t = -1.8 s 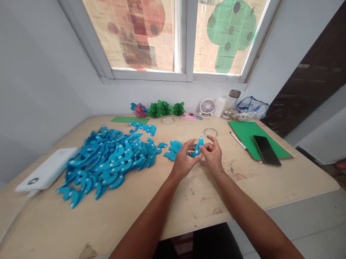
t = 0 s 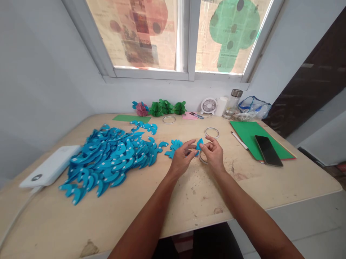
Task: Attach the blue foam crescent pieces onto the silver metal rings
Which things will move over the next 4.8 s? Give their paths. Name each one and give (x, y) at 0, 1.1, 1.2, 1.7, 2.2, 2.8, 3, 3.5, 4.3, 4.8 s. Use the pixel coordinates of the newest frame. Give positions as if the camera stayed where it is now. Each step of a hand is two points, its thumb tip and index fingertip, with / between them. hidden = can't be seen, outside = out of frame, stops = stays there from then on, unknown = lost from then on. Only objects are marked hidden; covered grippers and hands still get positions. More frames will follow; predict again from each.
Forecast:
blue foam crescent piece with white dots: (199, 145) (196, 151) (195, 151) (191, 154) stops
left hand: (198, 151)/(196, 141) (198, 151)/(195, 141) (197, 150)/(194, 141) (194, 148)/(192, 139) (191, 147)/(190, 140) (188, 146)/(189, 143) (189, 146)/(189, 143) (188, 145)/(188, 142) (187, 146)/(186, 144) (190, 147)/(188, 145)
right hand: (201, 144)/(205, 137) (199, 146)/(205, 136) (198, 147)/(204, 136) (194, 150)/(199, 137) (192, 152)/(196, 140) (193, 151)/(193, 144) (193, 151)/(192, 145) (194, 150)/(192, 144) (196, 147)/(193, 144) (199, 145)/(194, 144)

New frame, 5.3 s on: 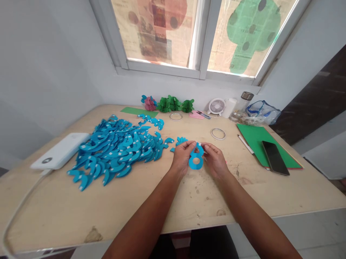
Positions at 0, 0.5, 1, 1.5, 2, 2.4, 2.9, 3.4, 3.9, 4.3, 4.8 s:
left hand: (198, 143)/(197, 144) (195, 143)/(194, 147) (195, 143)/(193, 145) (196, 146)/(195, 143) (194, 144)/(193, 142) (194, 143)/(192, 141) (192, 143)/(190, 139) (191, 141)/(189, 138) stops
right hand: (205, 147)/(201, 146) (204, 149)/(199, 145) (199, 151)/(194, 145) (201, 151)/(196, 144) (199, 152)/(193, 145) (198, 153)/(192, 144) stops

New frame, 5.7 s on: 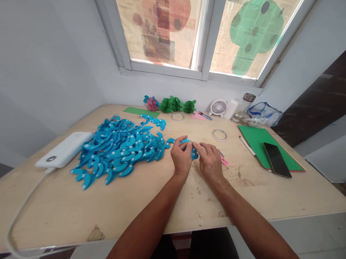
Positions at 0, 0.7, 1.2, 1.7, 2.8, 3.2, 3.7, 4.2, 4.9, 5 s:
blue foam crescent piece with white dots: (194, 152) (198, 152) (198, 152) (199, 152) (201, 153) (203, 154) (202, 155) (200, 157) (202, 155) (203, 155)
left hand: (191, 143)/(188, 137) (195, 143)/(193, 137) (195, 142)/(192, 136) (196, 144)/(194, 136) (198, 145)/(196, 137) (202, 147)/(200, 139) stops
right hand: (202, 155)/(194, 143) (205, 153)/(199, 144) (204, 153)/(198, 144) (205, 151)/(200, 146) (206, 149)/(204, 146) (208, 150)/(206, 148) (207, 151)/(204, 151) stops

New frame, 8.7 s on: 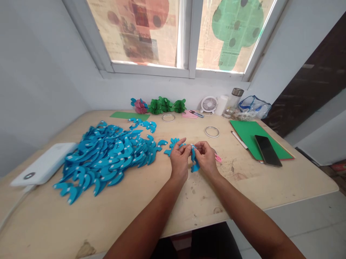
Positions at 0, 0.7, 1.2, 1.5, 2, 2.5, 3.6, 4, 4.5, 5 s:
blue foam crescent piece with white dots: (194, 159) (192, 159) (194, 157) (194, 159) (196, 159) (187, 153) (192, 146) (195, 147) (194, 150) (192, 151)
left hand: (192, 146)/(186, 139) (192, 146)/(184, 139) (195, 148)/(186, 137) (196, 148)/(187, 137) (198, 150)/(189, 137) (185, 145)/(177, 137) (195, 149)/(191, 141) (195, 149)/(190, 142) stops
right hand: (193, 149)/(195, 147) (193, 150)/(193, 148) (196, 147)/(196, 148) (197, 147)/(197, 149) (199, 144)/(199, 148) (197, 146)/(195, 150) (199, 144)/(195, 144) (198, 145)/(198, 146) (196, 148)/(197, 150) (195, 149)/(195, 152)

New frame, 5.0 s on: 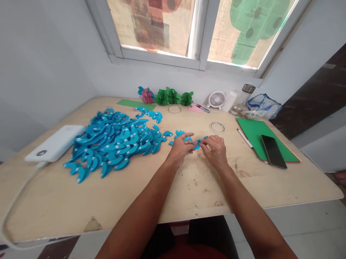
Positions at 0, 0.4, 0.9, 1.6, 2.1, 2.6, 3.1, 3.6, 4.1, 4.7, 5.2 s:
blue foam crescent piece with white dots: (197, 145) (196, 145) (195, 145) (194, 145) (194, 145) (195, 143) (198, 139) (201, 139) (200, 139) (204, 145) (204, 142)
left hand: (199, 144)/(195, 135) (198, 145)/(194, 135) (197, 145)/(193, 135) (197, 146)/(194, 136) (197, 146)/(194, 135) (196, 142)/(191, 130) (198, 142)/(192, 130) (197, 146)/(198, 132) (199, 140)/(198, 140) (206, 149)/(202, 152) (202, 146)/(201, 149)
right hand: (200, 143)/(200, 146) (199, 144)/(200, 147) (199, 145)/(199, 148) (198, 146)/(198, 149) (198, 147)/(198, 149) (198, 146)/(199, 146) (201, 143)/(198, 148) (202, 142)/(202, 146) (200, 144)/(201, 149) (206, 139)/(205, 144) (212, 135)/(207, 140)

